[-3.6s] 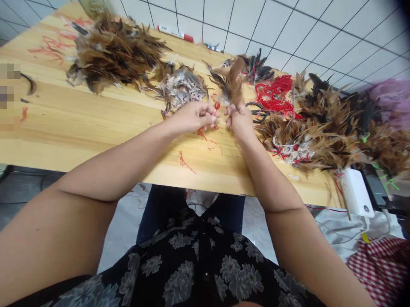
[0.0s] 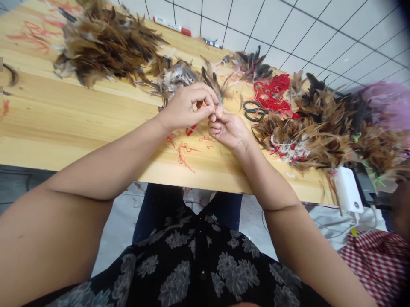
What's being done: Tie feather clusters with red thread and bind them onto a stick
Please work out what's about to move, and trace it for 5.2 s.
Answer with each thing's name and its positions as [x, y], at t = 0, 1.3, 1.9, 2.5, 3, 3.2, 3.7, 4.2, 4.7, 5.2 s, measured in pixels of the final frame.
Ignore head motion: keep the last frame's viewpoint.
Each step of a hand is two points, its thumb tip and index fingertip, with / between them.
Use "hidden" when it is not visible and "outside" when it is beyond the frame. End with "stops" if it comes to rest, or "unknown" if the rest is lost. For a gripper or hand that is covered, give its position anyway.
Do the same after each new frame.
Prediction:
brown feather cluster: [217, 88] [209, 85] [213, 89] [213, 87] [213, 87] [213, 87] [214, 91] [219, 93] [221, 94] [211, 105]
left hand: [216, 111]/[208, 110] [206, 111]/[215, 109] [216, 105]/[208, 103] [211, 103]/[209, 99] [217, 108]/[211, 104] [218, 108]/[210, 105] [213, 104]/[212, 102] [209, 103]/[213, 103] [211, 105]/[214, 108] [210, 98]/[209, 98]
right hand: [207, 107]/[215, 112] [206, 114]/[215, 115] [206, 108]/[214, 119] [206, 110]/[214, 118] [206, 109]/[216, 117] [206, 111]/[215, 116] [203, 112]/[211, 115] [202, 105]/[209, 116] [205, 104]/[210, 117] [200, 99]/[203, 116]

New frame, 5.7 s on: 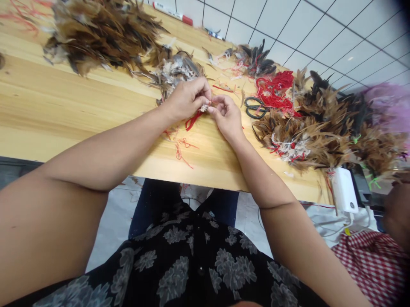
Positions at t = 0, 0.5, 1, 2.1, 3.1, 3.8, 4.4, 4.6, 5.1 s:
brown feather cluster: [205, 107] [207, 106] [207, 100] [208, 98] [208, 103] [212, 104] [214, 104] [210, 102] [216, 93]
thin red thread: [211, 102] [215, 102] [221, 108] [217, 100] [216, 104] [220, 103] [222, 104] [217, 102] [216, 103]
left hand: [209, 98]/[208, 99] [212, 102]/[210, 99] [207, 95]/[204, 97] [214, 87]/[197, 89] [217, 95]/[206, 96] [219, 96]/[208, 97] [219, 93]/[207, 95] [220, 94]/[205, 94] [211, 112]/[213, 110]
right hand: [205, 102]/[211, 101] [217, 106]/[216, 114] [223, 102]/[230, 109] [219, 92]/[229, 108] [213, 100]/[211, 111] [219, 93]/[218, 111] [227, 93]/[222, 110] [217, 99]/[217, 114] [210, 102]/[214, 114]

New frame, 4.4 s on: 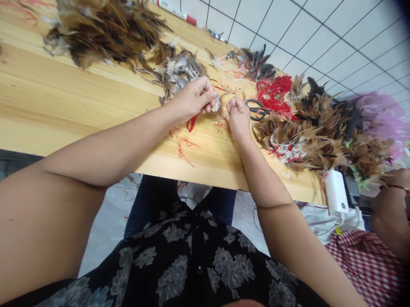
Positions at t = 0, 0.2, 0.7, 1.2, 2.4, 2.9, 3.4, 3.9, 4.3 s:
brown feather cluster: [216, 104] [212, 102] [218, 93] [219, 94] [213, 109] [211, 111] [214, 114] [218, 106] [219, 105]
thin red thread: [224, 104] [219, 102] [218, 103] [218, 104] [217, 106] [215, 107] [216, 109] stops
left hand: [221, 93]/[210, 95] [222, 95]/[208, 93] [212, 111]/[215, 110] [217, 109]/[215, 102] [212, 106]/[217, 106] [214, 108]/[218, 106] [217, 110]/[218, 109] [202, 114]/[210, 117] [207, 113]/[210, 112]
right hand: [229, 94]/[223, 110] [219, 99]/[218, 114] [212, 102]/[215, 113] [213, 99]/[215, 106] [208, 107]/[211, 110] [206, 104]/[212, 108] [208, 105]/[215, 112] [222, 113]/[222, 115] [216, 108]/[223, 116]

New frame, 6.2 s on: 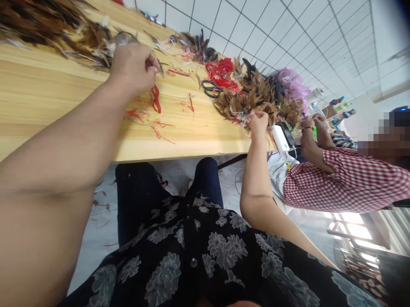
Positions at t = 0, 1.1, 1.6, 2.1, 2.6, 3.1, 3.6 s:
small dark feather: hidden hidden hidden [161, 68] [171, 69] [191, 59] [185, 62]
left hand: [153, 70]/[157, 70] [155, 115]/[155, 98] [159, 135]/[161, 123] [158, 71]/[158, 70] [160, 76]/[164, 73] [193, 78]/[184, 72] [192, 75]/[182, 74]
right hand: [253, 114]/[254, 112] [192, 101]/[187, 100] [189, 104]/[185, 104] [193, 98]/[189, 97] [193, 96]/[188, 97] [187, 92]/[181, 90] [179, 83]/[183, 90]

